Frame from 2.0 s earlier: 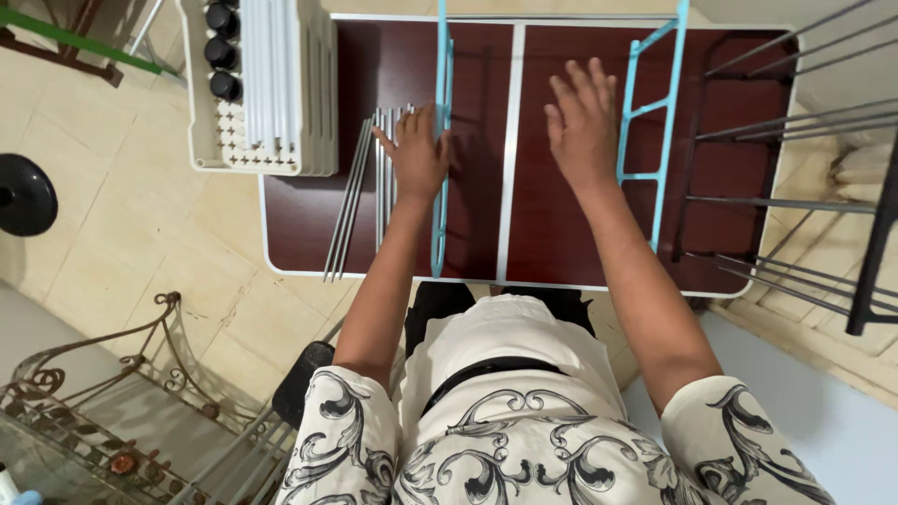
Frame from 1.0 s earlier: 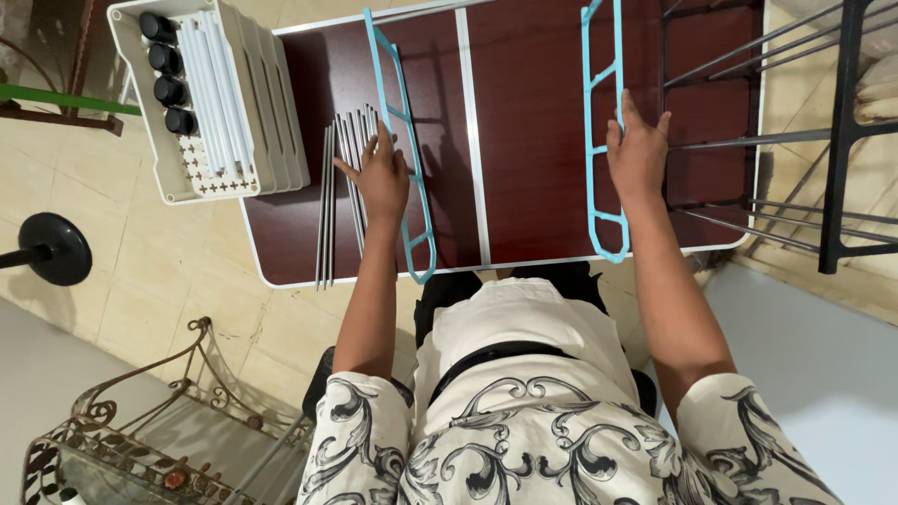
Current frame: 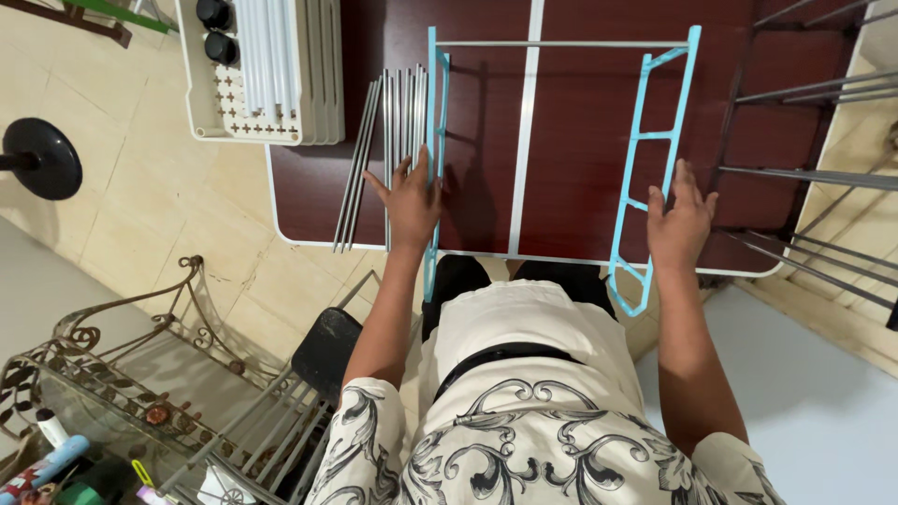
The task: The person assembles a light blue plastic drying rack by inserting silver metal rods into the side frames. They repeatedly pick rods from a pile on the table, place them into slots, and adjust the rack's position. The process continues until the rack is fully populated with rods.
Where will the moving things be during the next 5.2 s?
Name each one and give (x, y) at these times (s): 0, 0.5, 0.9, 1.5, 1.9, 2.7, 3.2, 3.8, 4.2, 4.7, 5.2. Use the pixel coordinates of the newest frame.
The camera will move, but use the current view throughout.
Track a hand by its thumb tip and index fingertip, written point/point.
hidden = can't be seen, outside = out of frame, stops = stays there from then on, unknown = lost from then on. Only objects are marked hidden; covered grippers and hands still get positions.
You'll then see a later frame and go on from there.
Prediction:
light blue plastic side frame: (436, 163) (439, 166) (446, 162) (447, 153) (444, 151) (439, 154) (439, 156) (443, 158) (442, 160) (448, 158) (464, 154)
light blue plastic side frame: (650, 168) (630, 136) stops
silver metal rod: (564, 43) (567, 47) (572, 42) (579, 32) (580, 28) (573, 36) (513, 65) stops
left hand: (438, 182)/(422, 146) (439, 134)/(422, 103) (452, 106)/(436, 70) (460, 87)/(448, 49) (460, 84)/(448, 46) (450, 66)/(444, 43) (448, 68)/(442, 45) (457, 88)/(443, 66) (456, 89)/(446, 70) (465, 92)/(451, 76) (466, 98)/(455, 91)
right hand: (652, 190)/(681, 160) (558, 102)/(568, 74) (485, 61)/(483, 39) (458, 39)/(460, 30) (454, 36)/(460, 27) (467, 54)/(469, 45) (481, 96)/(482, 90) (441, 160)/(445, 160) (455, 143)/(459, 141) (470, 161)/(470, 148) (460, 164)/(467, 156)

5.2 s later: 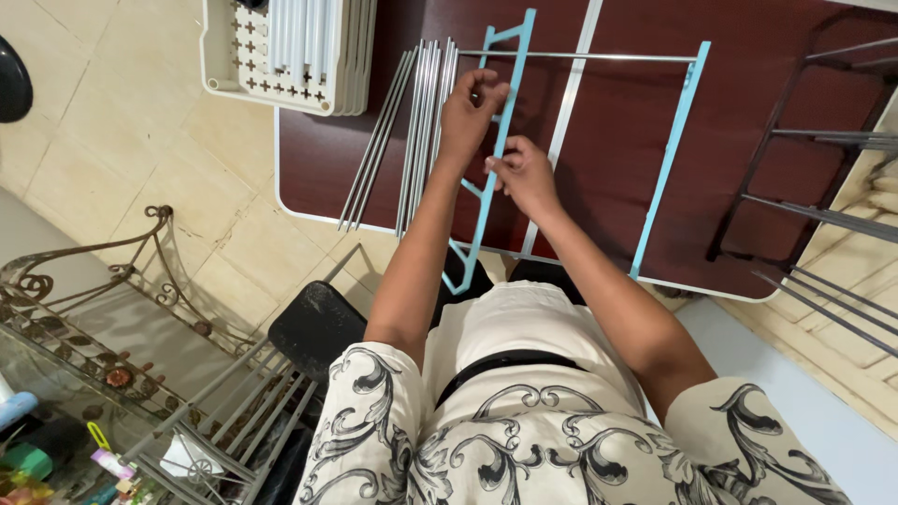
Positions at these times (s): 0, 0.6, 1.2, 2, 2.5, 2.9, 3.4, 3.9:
light blue plastic side frame: (492, 149) (491, 157) (467, 170) (456, 168) (450, 170) (457, 171) (471, 164) (477, 160)
light blue plastic side frame: (668, 160) (668, 160) (668, 160) (624, 208) (645, 214) (665, 215) (690, 211) (680, 205)
silver metal rod: (577, 56) (577, 56) (577, 56) (541, 78) (577, 72) (612, 72) hidden hidden
left hand: (505, 90)/(493, 80) (497, 215)/(489, 188) (469, 217)/(467, 195) (454, 214)/(454, 194) (456, 215)/(451, 197) (470, 213)/(465, 193) (502, 204)/(495, 186) (503, 204)/(505, 180)
right hand: (488, 159)/(495, 151) (502, 164)/(505, 154) (528, 190)/(532, 177) (601, 217)/(623, 200) (648, 215)/(656, 202) (671, 219)/(678, 207) (697, 215)/(702, 203) (685, 212)/(688, 197)

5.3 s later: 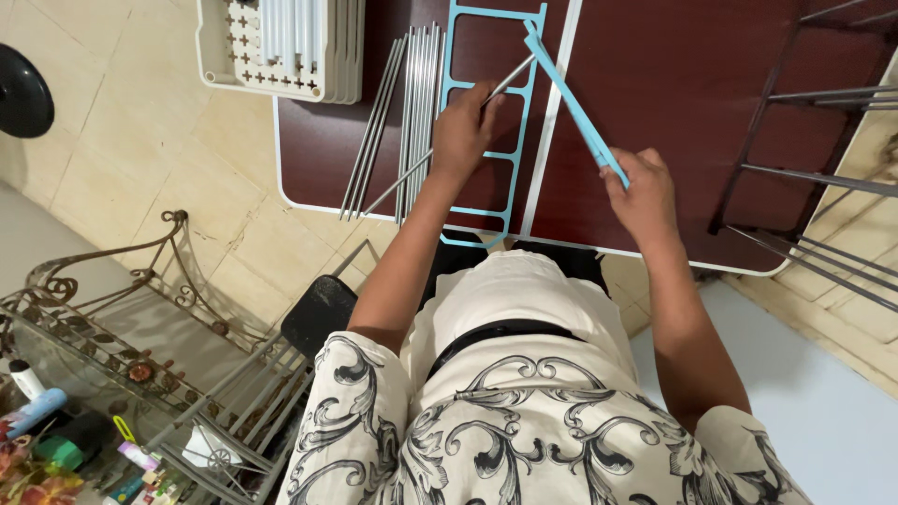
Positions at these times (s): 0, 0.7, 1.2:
light blue plastic side frame: (589, 133) (573, 160) (567, 156)
silver metal rod: (449, 136) (422, 196) (404, 205)
left hand: (500, 96)/(494, 87) (463, 147)/(461, 152) (475, 127)/(478, 124)
right hand: (604, 169)/(604, 153) (523, 146)/(523, 129) (522, 155)/(515, 133)

